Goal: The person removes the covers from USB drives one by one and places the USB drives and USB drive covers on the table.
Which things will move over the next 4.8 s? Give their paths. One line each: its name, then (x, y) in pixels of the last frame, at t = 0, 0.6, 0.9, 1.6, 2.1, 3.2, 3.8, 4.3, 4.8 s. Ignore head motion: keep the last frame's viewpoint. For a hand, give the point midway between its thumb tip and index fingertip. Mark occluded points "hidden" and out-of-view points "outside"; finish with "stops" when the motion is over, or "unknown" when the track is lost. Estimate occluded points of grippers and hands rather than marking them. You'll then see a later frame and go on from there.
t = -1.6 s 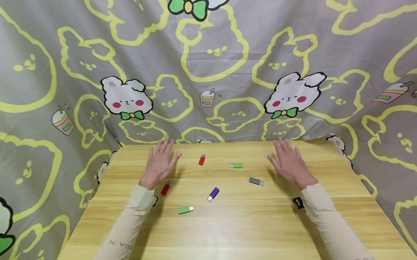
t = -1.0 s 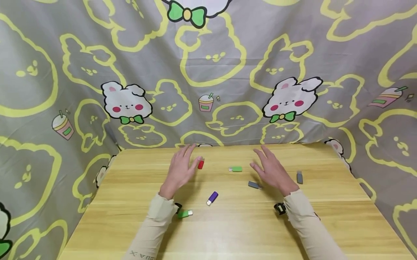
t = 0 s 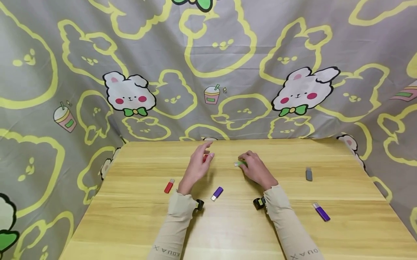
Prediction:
green USB drive: (241, 164) (241, 164) (240, 162) (233, 157) (229, 158) (229, 159) (230, 158) (230, 158) (239, 156)
clear USB drive cover: (236, 165) (237, 164) (235, 160) (229, 155) (225, 156) (225, 156) (226, 156) (226, 156) (218, 151)
left hand: (213, 148) (217, 153) (218, 153) (224, 154) (226, 155) (227, 156) (227, 155) (227, 155) (217, 151)
right hand: (239, 163) (241, 165) (241, 162) (234, 158) (230, 159) (231, 160) (231, 159) (231, 159) (240, 157)

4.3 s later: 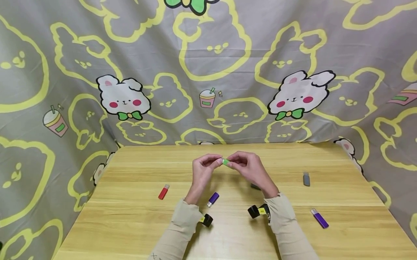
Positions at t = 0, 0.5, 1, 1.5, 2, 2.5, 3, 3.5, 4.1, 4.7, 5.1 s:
green USB drive: (225, 162) (234, 160) (235, 157) stops
clear USB drive cover: (222, 160) (213, 155) (211, 156) (211, 158) (212, 159) (213, 161) (219, 162) (225, 155) stops
left hand: (222, 159) (213, 155) (211, 156) (212, 158) (213, 160) (214, 162) (220, 164) (226, 156) stops
right hand: (227, 163) (236, 161) (236, 157) (235, 153) (234, 154) (238, 153) (248, 157) (261, 160) (267, 165) stops

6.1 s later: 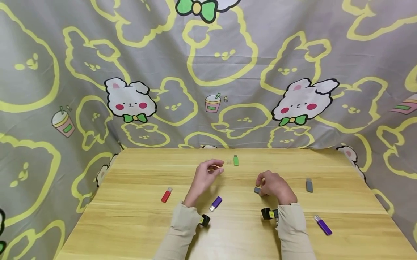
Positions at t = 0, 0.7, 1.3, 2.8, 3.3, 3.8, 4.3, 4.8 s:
gray USB drive: (257, 190) (254, 185) (249, 171) (233, 171) (232, 171) (232, 172) (237, 174) (242, 169)
clear USB drive cover: hidden hidden (248, 178) (229, 169) (229, 170) (229, 171) (219, 165) (221, 166)
right hand: (261, 192) (257, 187) (247, 170) (235, 172) (234, 174) (235, 174) (240, 175) (245, 171)

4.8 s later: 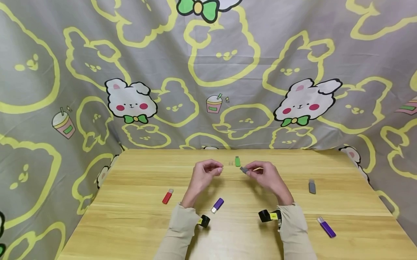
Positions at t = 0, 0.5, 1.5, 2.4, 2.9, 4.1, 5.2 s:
gray USB drive: (244, 170) (254, 160) stops
clear USB drive cover: (222, 167) (222, 168) (223, 168) (224, 169) (236, 169) (250, 162) (248, 163)
left hand: (223, 169) (222, 170) (222, 171) (224, 171) (236, 169) (251, 162) (237, 158)
right hand: (247, 172) (256, 161) (256, 160) (262, 167) (272, 170) (312, 176) (315, 176)

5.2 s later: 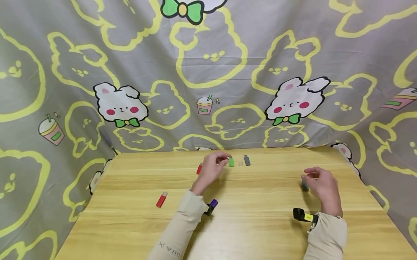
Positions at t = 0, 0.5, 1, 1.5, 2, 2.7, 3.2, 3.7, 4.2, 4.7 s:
gray USB drive: (305, 186) (305, 186) (304, 182) (294, 176) (265, 167) (231, 172) (228, 174) (228, 174) (228, 174) (245, 172)
clear USB drive cover: hidden hidden (303, 179) (293, 172) (262, 165) (227, 169) (225, 171) (225, 171) (225, 171) (206, 165)
left hand: (230, 158) (211, 160) (206, 163) (211, 164) (214, 165) (224, 170) (226, 172) (226, 173) (225, 173) (205, 165)
right hand: (306, 174) (309, 176) (308, 180) (298, 176) (267, 169) (234, 174) (229, 175) (230, 175) (230, 176) (246, 173)

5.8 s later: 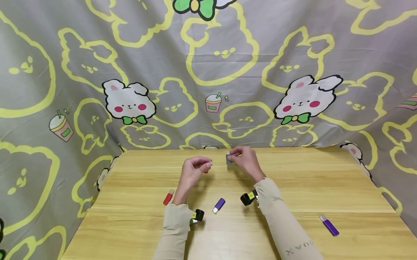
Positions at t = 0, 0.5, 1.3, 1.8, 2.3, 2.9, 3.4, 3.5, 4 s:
left hand: (211, 164) (209, 163) (209, 165) (209, 161) (213, 157) (216, 160) (218, 161) (218, 160) (209, 156)
right hand: (230, 157) (224, 154) (227, 157) (230, 152) (243, 161) (260, 161) (264, 162) (265, 162) (260, 163)

